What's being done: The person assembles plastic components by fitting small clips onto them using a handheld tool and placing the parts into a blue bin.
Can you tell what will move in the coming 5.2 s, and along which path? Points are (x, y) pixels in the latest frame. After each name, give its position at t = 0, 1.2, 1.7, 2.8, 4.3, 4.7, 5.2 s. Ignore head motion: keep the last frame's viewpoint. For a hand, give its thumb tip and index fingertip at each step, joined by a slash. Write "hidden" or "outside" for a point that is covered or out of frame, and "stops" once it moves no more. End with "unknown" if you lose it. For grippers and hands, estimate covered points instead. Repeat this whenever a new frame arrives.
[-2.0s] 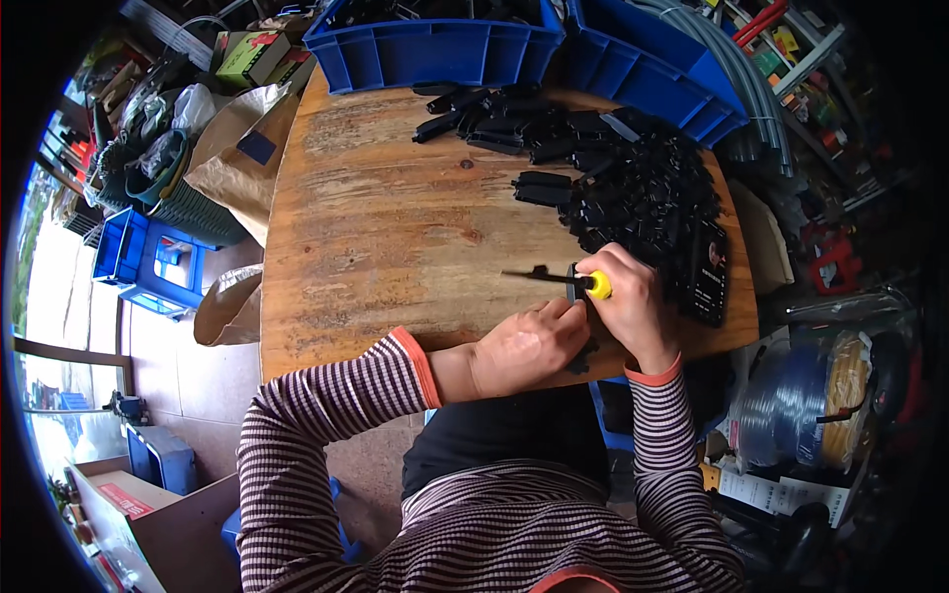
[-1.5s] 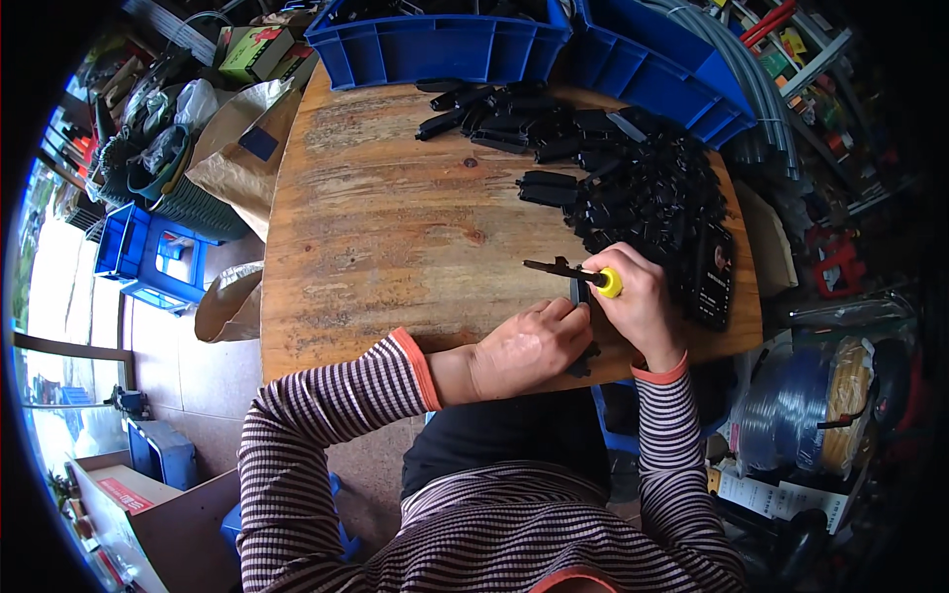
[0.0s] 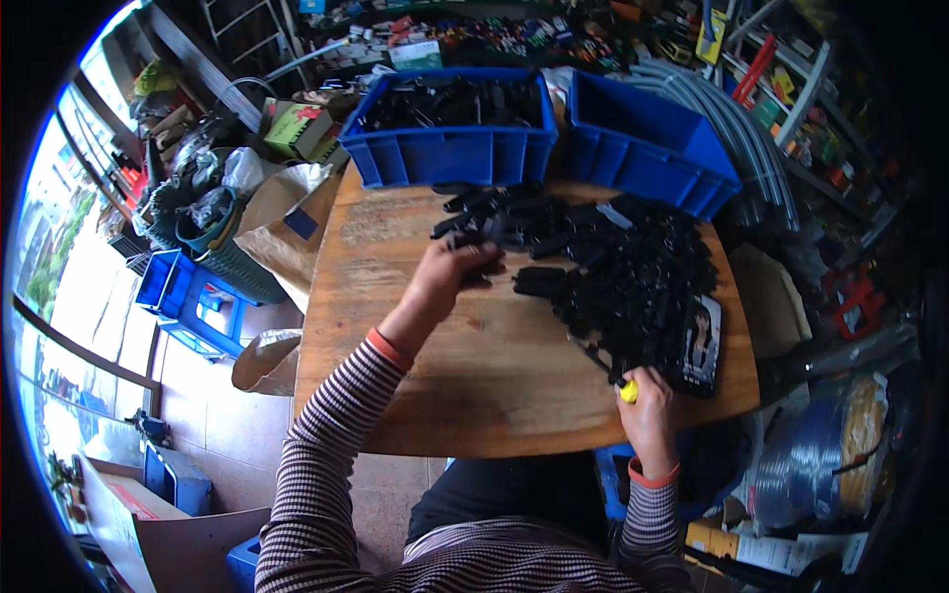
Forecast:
yellow-handled screwdriver: (627, 388) (613, 390) (625, 381) (590, 384) (571, 377) (577, 370) (661, 321)
long black plastic component: (538, 289) (517, 286) (551, 383) (551, 370) stops
left hand: (492, 250)/(497, 248) (497, 285)/(510, 275) (527, 383)/(561, 371) (528, 421)/(561, 397) (530, 426)/(559, 404) (534, 419)/(554, 400) (526, 422)/(558, 398)
right hand: (618, 391)/(628, 380) (604, 390)/(616, 382) (612, 384)/(629, 375) (586, 385)/(588, 373) (572, 366)/(564, 357) (567, 363)/(565, 355) (624, 299)/(626, 304)

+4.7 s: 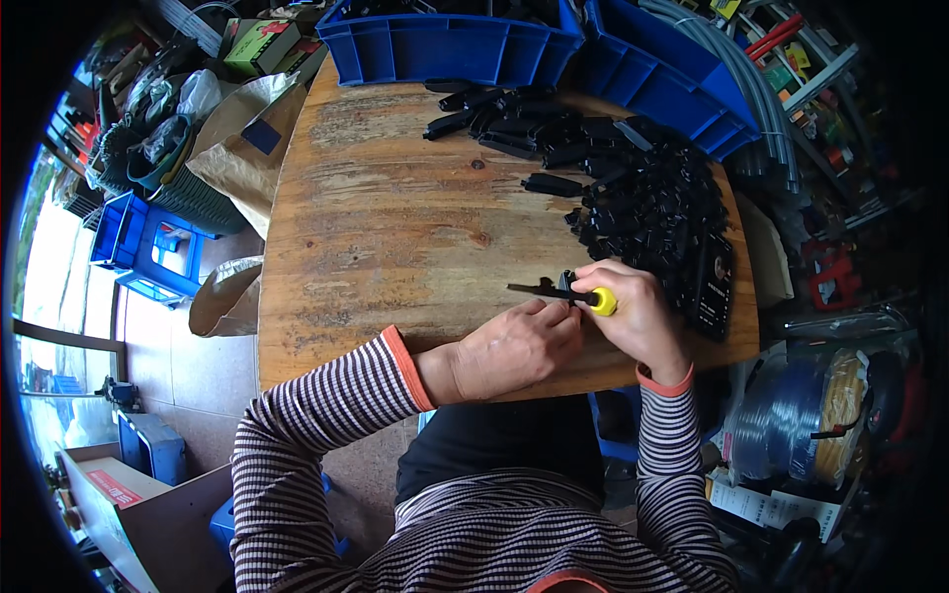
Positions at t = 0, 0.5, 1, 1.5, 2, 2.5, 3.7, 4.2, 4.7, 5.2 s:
yellow-handled screwdriver: (599, 299) (709, 256) (714, 263) (630, 311) (623, 299) (598, 286) (600, 260) (587, 269) (632, 290) (649, 290)
long black plastic component: (553, 185) (553, 185) (553, 185) (554, 187) (549, 287) (561, 307) (553, 271) hidden hidden hidden
long black plastic component: hidden hidden hidden hidden hidden hidden hidden hidden (495, 192) (553, 298)
left hand: (546, 354)/(569, 332) (536, 356)/(573, 329) (553, 349)/(588, 327) (534, 204)/(544, 177) (522, 312)/(549, 295) (542, 339)/(570, 316) (539, 290)/(560, 270) (532, 162)/(545, 143) (489, 171)/(493, 155) (535, 301)/(568, 289)
right hand: (586, 290)/(588, 280) (673, 224)/(670, 230) (675, 239)/(675, 243) (618, 309)/(631, 301) (618, 303)/(628, 295) (588, 283)/(587, 272) (603, 255)/(608, 254) (591, 276)/(593, 269) (615, 292)/(626, 280) (621, 283)/(632, 274)

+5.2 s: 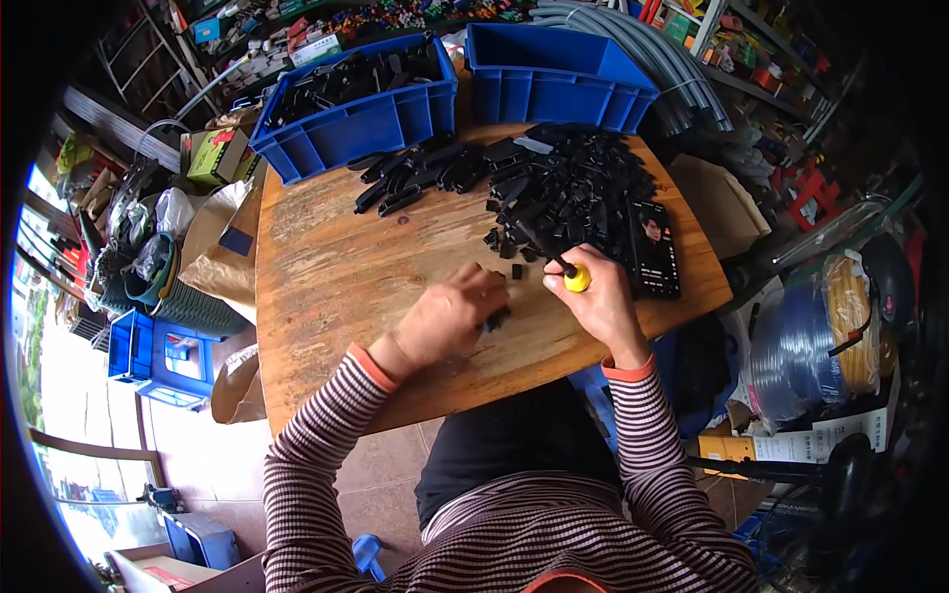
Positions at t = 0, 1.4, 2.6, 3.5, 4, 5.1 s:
yellow-handled screwdriver: (574, 276) (554, 274) (541, 281) (536, 295) (565, 218) (545, 316)
long black plastic component: (494, 311) (520, 317) (535, 323) (530, 316) (525, 310) hidden
left hand: (480, 319)/(503, 300) (521, 350)/(542, 324) (527, 365)/(552, 334) (529, 355)/(534, 338) (519, 356)/(534, 333) (402, 211)/(403, 193)
right hand: (545, 278)/(553, 267) (535, 275)/(535, 261) (532, 282)/(527, 272) (533, 290)/(528, 279) (513, 219)/(518, 224) (543, 315)/(535, 300)

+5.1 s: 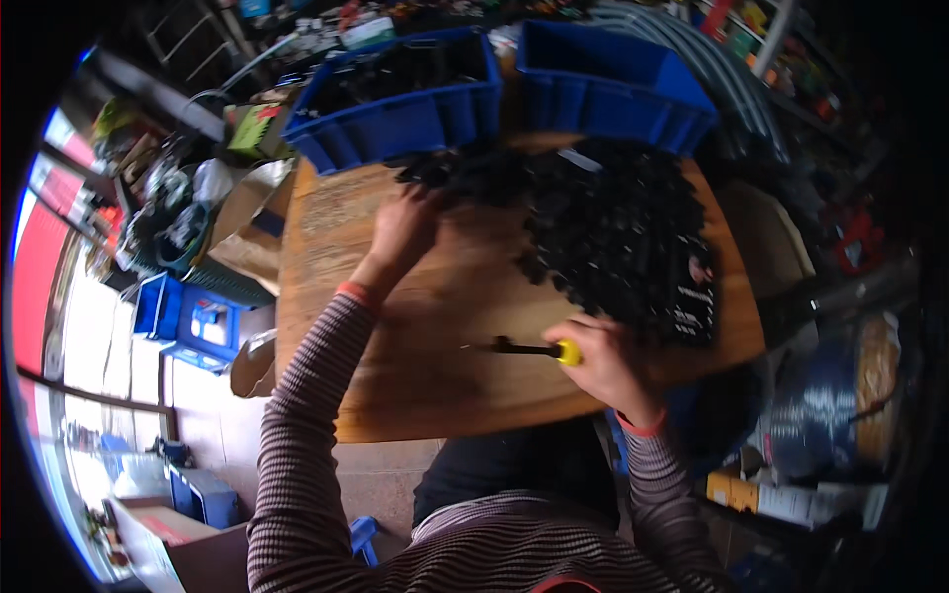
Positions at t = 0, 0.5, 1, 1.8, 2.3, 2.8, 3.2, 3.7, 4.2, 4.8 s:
yellow-handled screwdriver: (565, 351) (562, 354) (594, 347) (545, 343) (547, 276) (546, 270) (568, 317) (579, 330) (571, 327) (607, 367)
long black plastic component: (439, 202) (490, 267) (536, 349) (536, 342) (534, 343) hidden hidden hidden hidden hidden
long black plastic component: (400, 202) (400, 202) (400, 202) (400, 202) (400, 202) (416, 211) (397, 215) (531, 356) (534, 357) (487, 252)
left hand: (433, 218)/(436, 199) (469, 277)/(495, 240) (520, 356)/(543, 330) (510, 399)/(541, 370) (517, 384)/(545, 357) (419, 220)/(417, 206) (387, 223)/(393, 204) (513, 399)/(540, 371) (520, 390)/(545, 365) (496, 276)/(499, 244)
right hand: (564, 350)/(557, 334) (553, 356)/(556, 345) (575, 340)/(582, 332) (553, 331)/(546, 323) (498, 273)/(506, 270) (538, 275)/(551, 267) (554, 321)/(561, 310) (554, 336)/(566, 326) (555, 326)/(558, 316) (595, 360)/(598, 349)

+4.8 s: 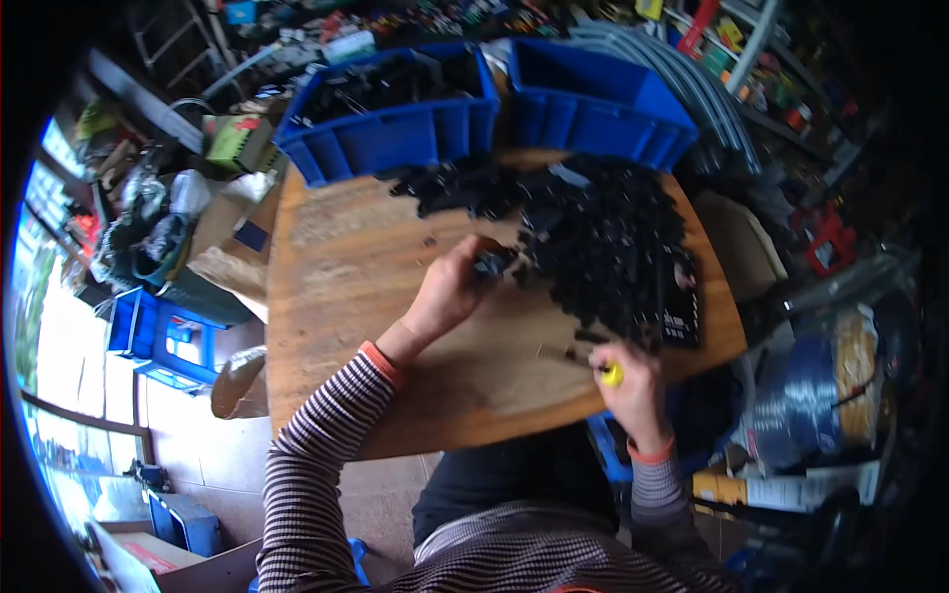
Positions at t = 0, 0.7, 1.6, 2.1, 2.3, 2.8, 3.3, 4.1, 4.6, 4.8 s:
yellow-handled screwdriver: (608, 372) (573, 389) (603, 374) (573, 329) (565, 330) (622, 283) (610, 325) (587, 338) (595, 340) (595, 336)
long black plastic component: hidden hidden (460, 220) (460, 220) (460, 220) (460, 220) (460, 220) (479, 349) (501, 354) (526, 347)
left hand: (500, 287)/(504, 255) (463, 184)/(475, 169) (522, 329)/(546, 317) (528, 392)/(545, 374) (535, 389)/(546, 377) (528, 397)/(541, 381) (537, 365)/(559, 348) (481, 335)/(482, 328) (487, 372)/(510, 348) (506, 379)/(536, 352)
right hand: (595, 366)/(599, 355) (584, 375)/(575, 363) (591, 364)/(592, 353) (555, 328)/(555, 316) (554, 328)/(551, 318) (548, 295)/(555, 293) (588, 320)/(596, 319) (581, 348)/(583, 338) (579, 350)/(587, 332) (576, 342)/(586, 327)

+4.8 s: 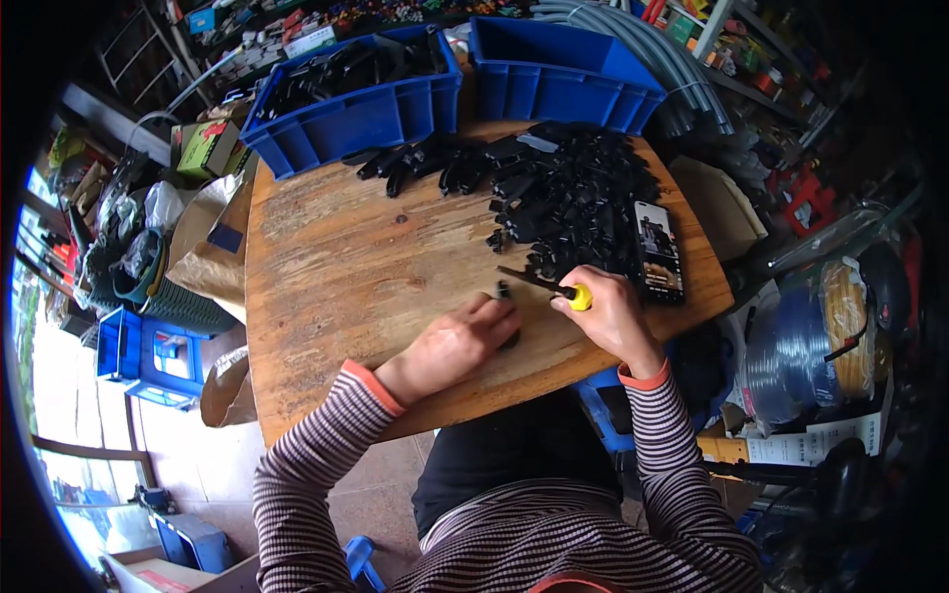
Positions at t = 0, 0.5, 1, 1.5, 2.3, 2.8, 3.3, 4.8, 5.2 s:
yellow-handled screwdriver: (577, 296) (546, 289) (541, 301) (643, 226) (558, 294) (553, 296) (551, 287) (579, 316) (568, 324)
long black plastic component: hidden hidden hidden hidden (435, 167) (504, 308) (517, 314) (376, 190) hidden
left hand: (490, 349)/(518, 317) (508, 360)/(533, 328) (509, 367)/(533, 337) (511, 349)/(541, 319) (430, 176)/(425, 167) (487, 343)/(504, 319) (496, 366)/(516, 334) (384, 175)/(385, 167) (322, 48)/(320, 43)
right hand: (558, 304)/(567, 287) (536, 290)/(533, 276) (536, 294)/(529, 284) (594, 210)/(602, 215) (554, 299)/(554, 285) (543, 299)/(547, 284) (534, 288)/(540, 278) (574, 321)/(567, 302) (572, 327)/(560, 309)

